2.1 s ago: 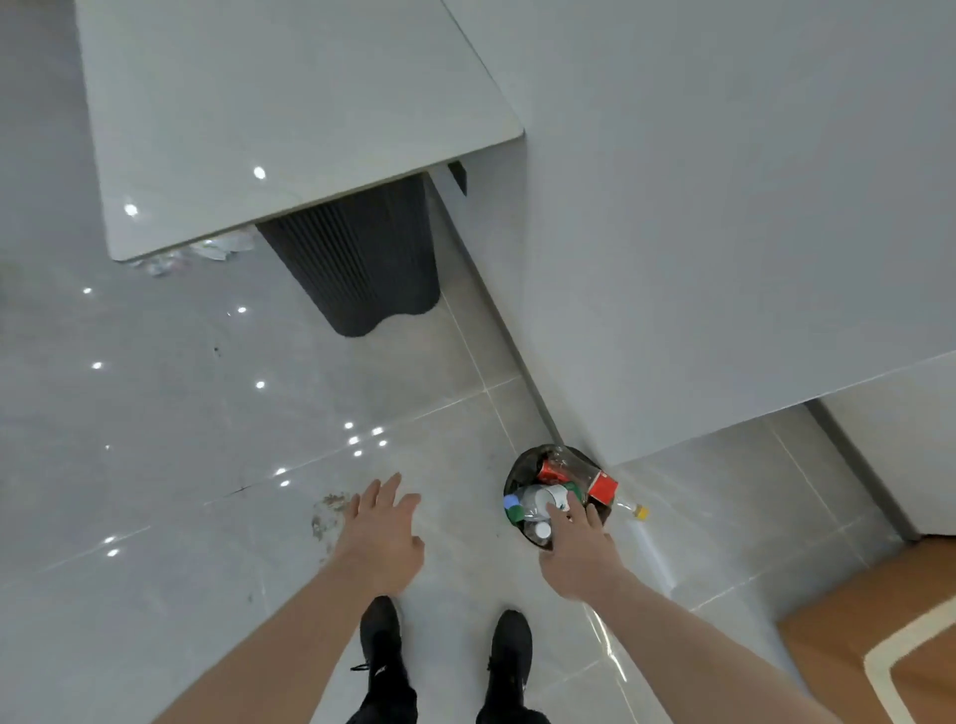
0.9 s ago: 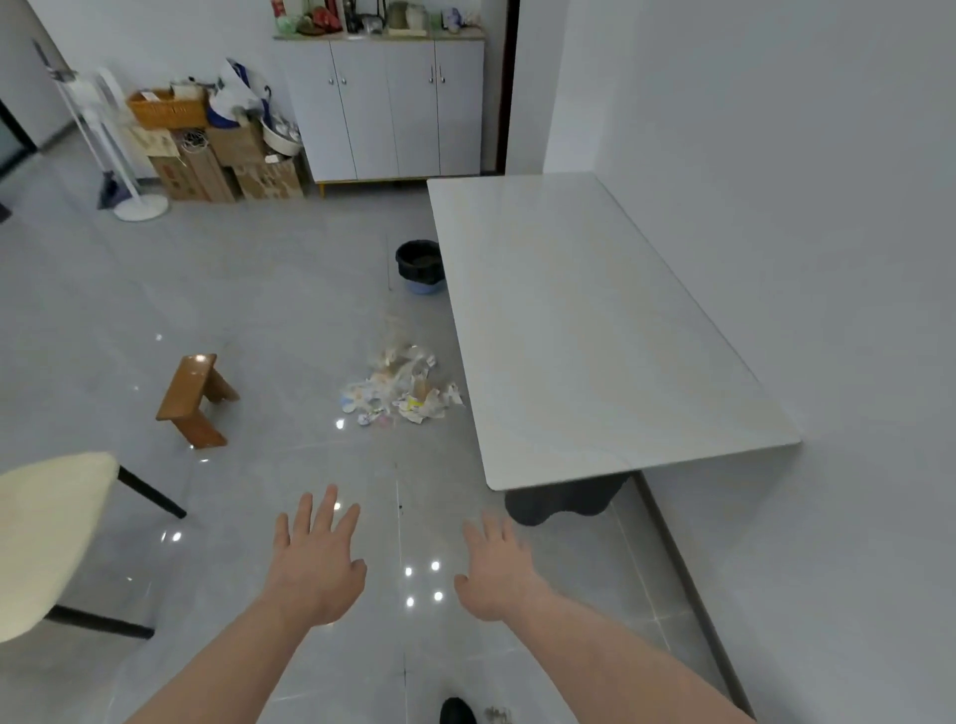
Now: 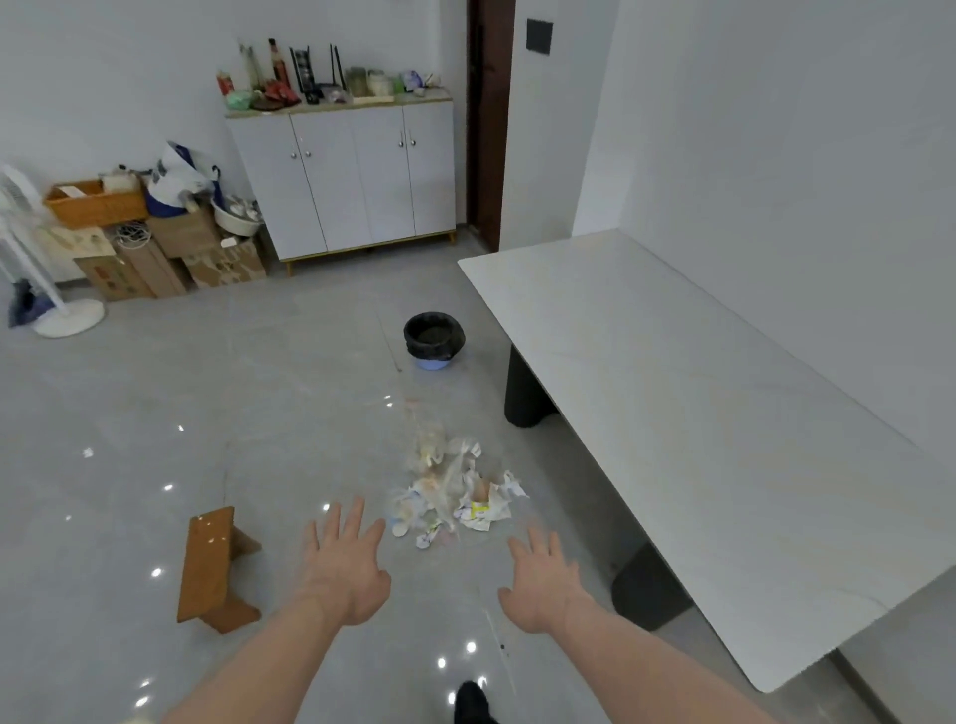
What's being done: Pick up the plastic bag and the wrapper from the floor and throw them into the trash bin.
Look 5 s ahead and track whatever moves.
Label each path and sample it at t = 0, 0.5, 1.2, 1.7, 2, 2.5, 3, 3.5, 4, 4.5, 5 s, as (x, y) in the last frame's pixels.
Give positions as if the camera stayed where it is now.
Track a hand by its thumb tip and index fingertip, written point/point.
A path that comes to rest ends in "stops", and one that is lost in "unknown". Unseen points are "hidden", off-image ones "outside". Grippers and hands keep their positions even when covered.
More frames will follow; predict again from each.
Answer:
whitish clear plastic bag: hidden hidden (455, 488) (455, 488) (455, 488) (455, 488) (455, 488) (452, 480) (436, 482) (439, 485) (430, 474)
left hand: (382, 561)/(379, 509) (251, 446)/(258, 411) (303, 342)/(328, 323) (314, 319)/(341, 309) (354, 349)/(378, 345) (396, 438)/(422, 431) (406, 460)/(431, 451) (404, 455)/(434, 443) (403, 443)/(423, 434) (407, 440)/(428, 433) (401, 412)/(422, 406)
right hand: (504, 586)/(514, 537) (369, 456)/(385, 425) (359, 399)/(393, 388) (360, 385)/(393, 384) (373, 409)/(401, 415) (418, 480)/(437, 482) (438, 485)/(453, 483) (439, 486)/(444, 479) (433, 468)/(437, 463) (442, 467)/(445, 466) (432, 457)/(435, 455)

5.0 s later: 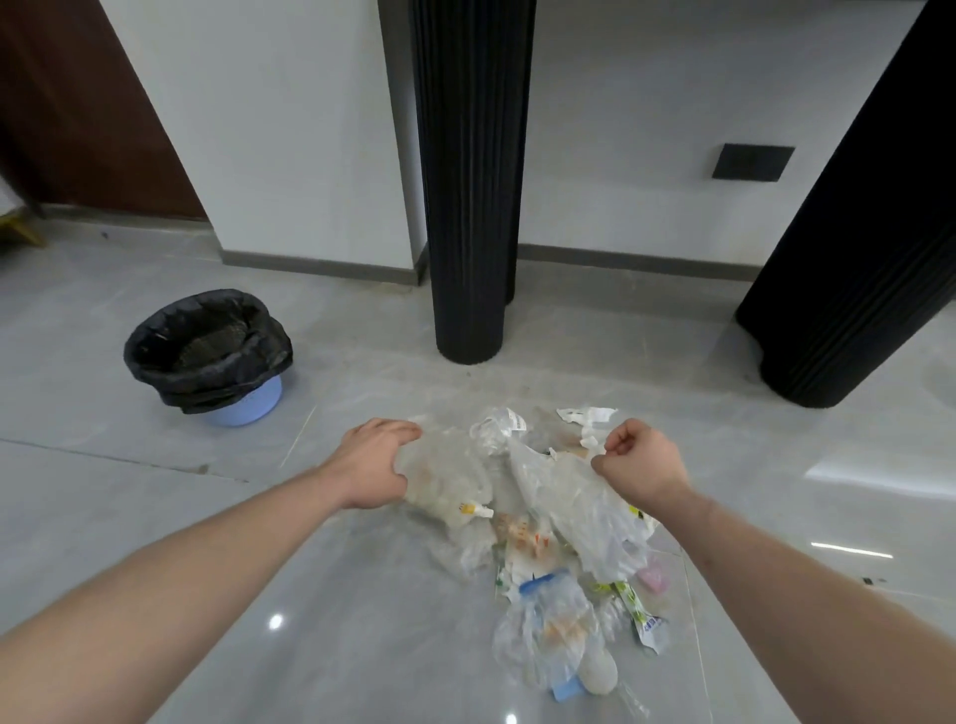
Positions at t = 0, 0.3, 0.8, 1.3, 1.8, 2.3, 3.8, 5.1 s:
yellowish translucent plastic bag: (445, 485) (437, 509) (427, 473) (426, 490) (414, 495) (320, 420) outside (203, 300)
whitish clear plastic bag: (580, 511) (589, 522) (557, 492) (540, 485) (550, 485) (463, 437) (64, 57) (174, 226)
left hand: (396, 478)/(417, 425) (397, 509)/(418, 458) (447, 561)/(458, 467) (442, 513)/(452, 505) (383, 483)/(384, 472) (276, 410)/(267, 418) outside (155, 266)/(134, 298)
right hand: (604, 461)/(607, 451) (604, 473)/(601, 460) (578, 463)/(571, 453) (566, 464)/(561, 455) (565, 440)/(562, 431) (450, 371)/(446, 365) (102, 21)/outside (205, 223)/(200, 211)

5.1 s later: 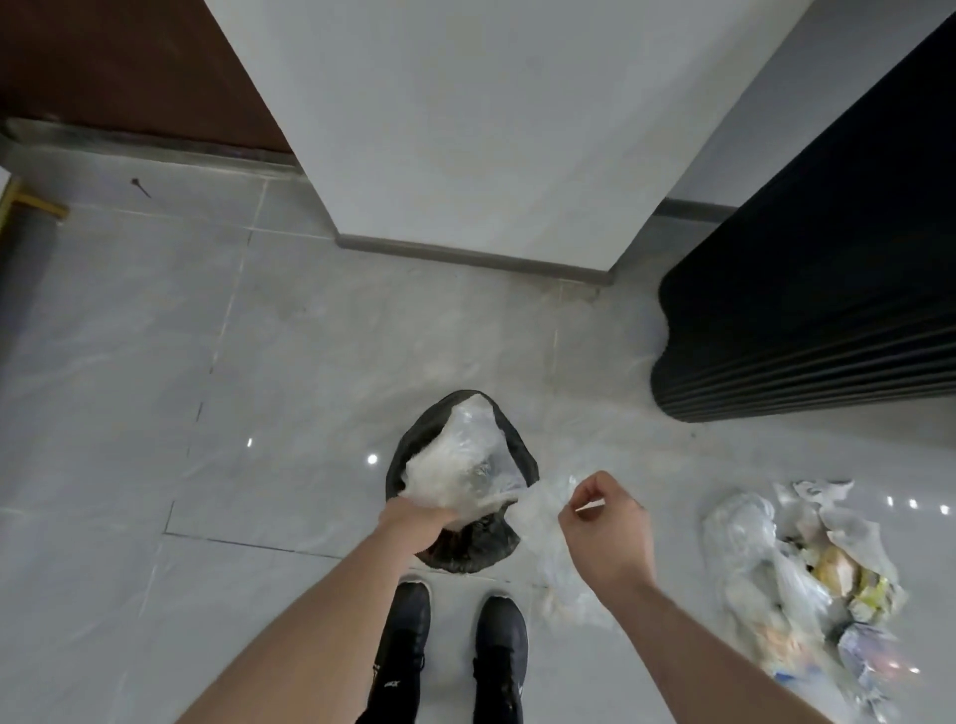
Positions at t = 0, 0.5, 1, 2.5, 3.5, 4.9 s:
yellowish translucent plastic bag: (465, 463) (446, 471) (421, 491) (443, 500) stops
whitish clear plastic bag: (544, 534) (483, 522) (461, 468) (477, 491) stops
crumpled pale purple paper: (866, 651) (866, 651) (866, 651) (866, 651) (866, 651) (862, 671)
left hand: (465, 508)/(416, 507) (390, 537)/(376, 499) (376, 524)/(381, 512) outside/(507, 714) outside (778, 617)/(790, 609)
right hand: (576, 517)/(573, 509) (504, 517)/(502, 507) (460, 491)/(457, 478) outside outside (868, 668)/(853, 636)

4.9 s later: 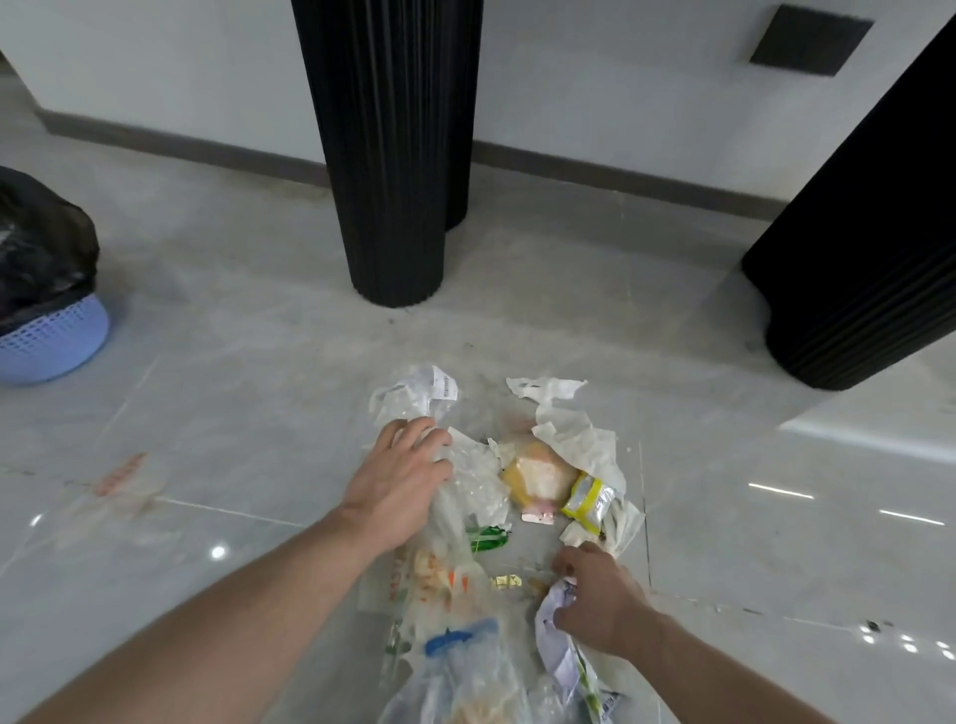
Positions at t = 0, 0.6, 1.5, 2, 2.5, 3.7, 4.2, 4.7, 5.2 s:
crumpled transparent plastic bag: (414, 406) (397, 368) (325, 407) (289, 356) (225, 397) hidden hidden hidden hidden
crumpled pale purple paper: (559, 627) (569, 570) (446, 669) (494, 545) (473, 462) hidden hidden hidden hidden
clear plastic bag with orange stain: (466, 690) (466, 690) outside (481, 619) (479, 540) hidden hidden hidden hidden
left hand: (405, 505)/(428, 494) (357, 391)/(361, 389) (249, 451)/(257, 447) (134, 438)/(140, 434) (99, 434)/(96, 431) unknown
right hand: (559, 612)/(551, 569) (606, 582)/(616, 586) (479, 706)/(499, 669) (533, 599)/(563, 547) (505, 497)/(540, 443) unknown

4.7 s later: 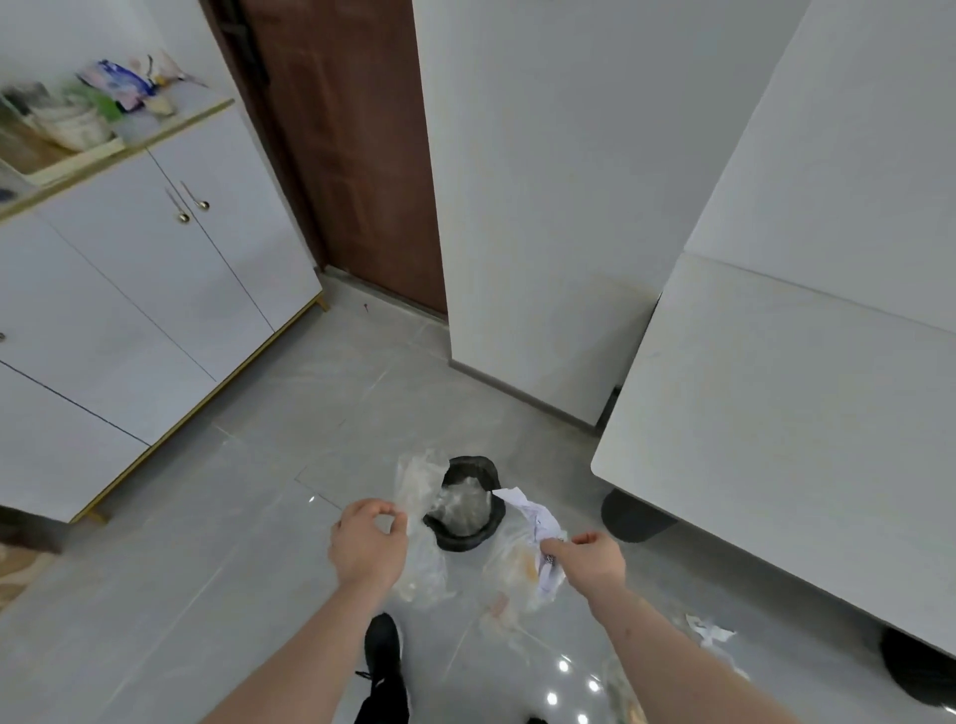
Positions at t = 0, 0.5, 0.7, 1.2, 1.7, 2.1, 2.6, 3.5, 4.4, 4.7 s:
crumpled transparent plastic bag: (420, 525) (431, 461) (439, 450) (460, 482) (448, 502) stops
crumpled pale purple paper: (538, 525) (520, 482) (518, 464) (505, 481) (491, 477) (462, 484) (455, 477) stops
clear plastic bag with orange stain: (517, 567) (494, 512) (495, 488) (483, 498) (469, 489) (481, 485) stops
left hand: (400, 515)/(401, 514) (408, 434)/(407, 434) (422, 421)/(423, 419) (452, 459)/(452, 457) (422, 458)/(428, 450) (416, 461)/(425, 456) (419, 458)/(429, 452) (468, 681)/(483, 631) outside outside
right hand: (546, 552)/(568, 550) (511, 485)/(531, 493) (509, 462)/(528, 469) (498, 475)/(513, 480) (483, 478)/(496, 482) (460, 482)/(476, 486) (468, 496)/(496, 487) outside outside outside

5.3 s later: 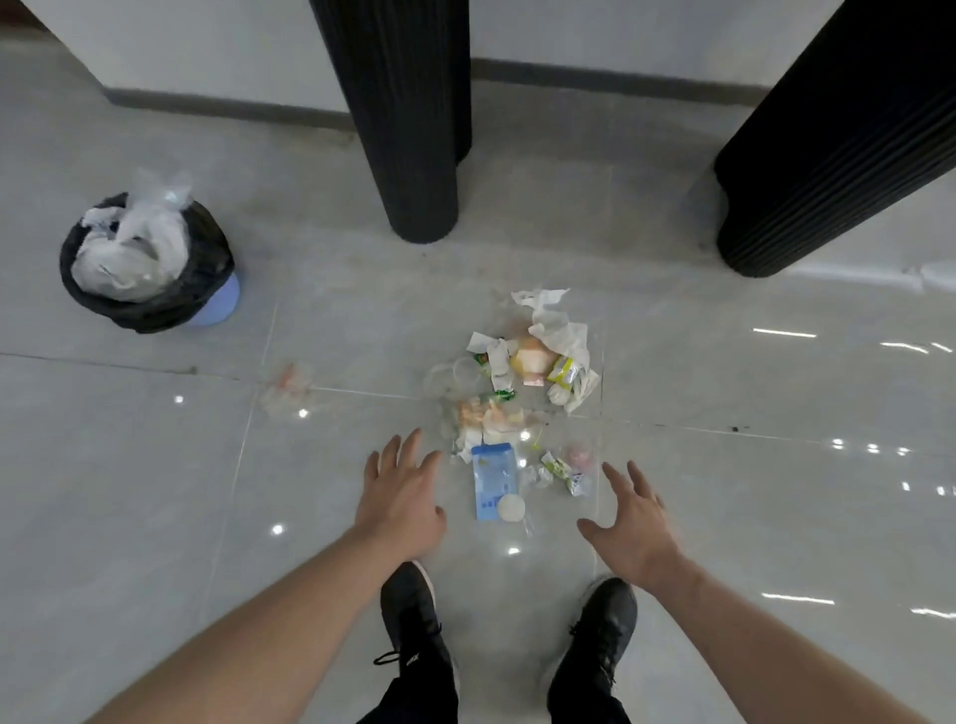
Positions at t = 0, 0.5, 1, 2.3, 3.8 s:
yellow wrapper with white tissue: (565, 373) (565, 373) (565, 373) (596, 391) (602, 397)
left hand: (434, 502)/(437, 447) (478, 416)/(468, 384) (492, 368)/(478, 339) (535, 371)/(528, 346) (524, 370)/(524, 364)
right hand: (580, 517)/(608, 458) (560, 433)/(575, 391) (554, 384)/(570, 344) (597, 403)/(599, 383) (602, 403)/(601, 392)

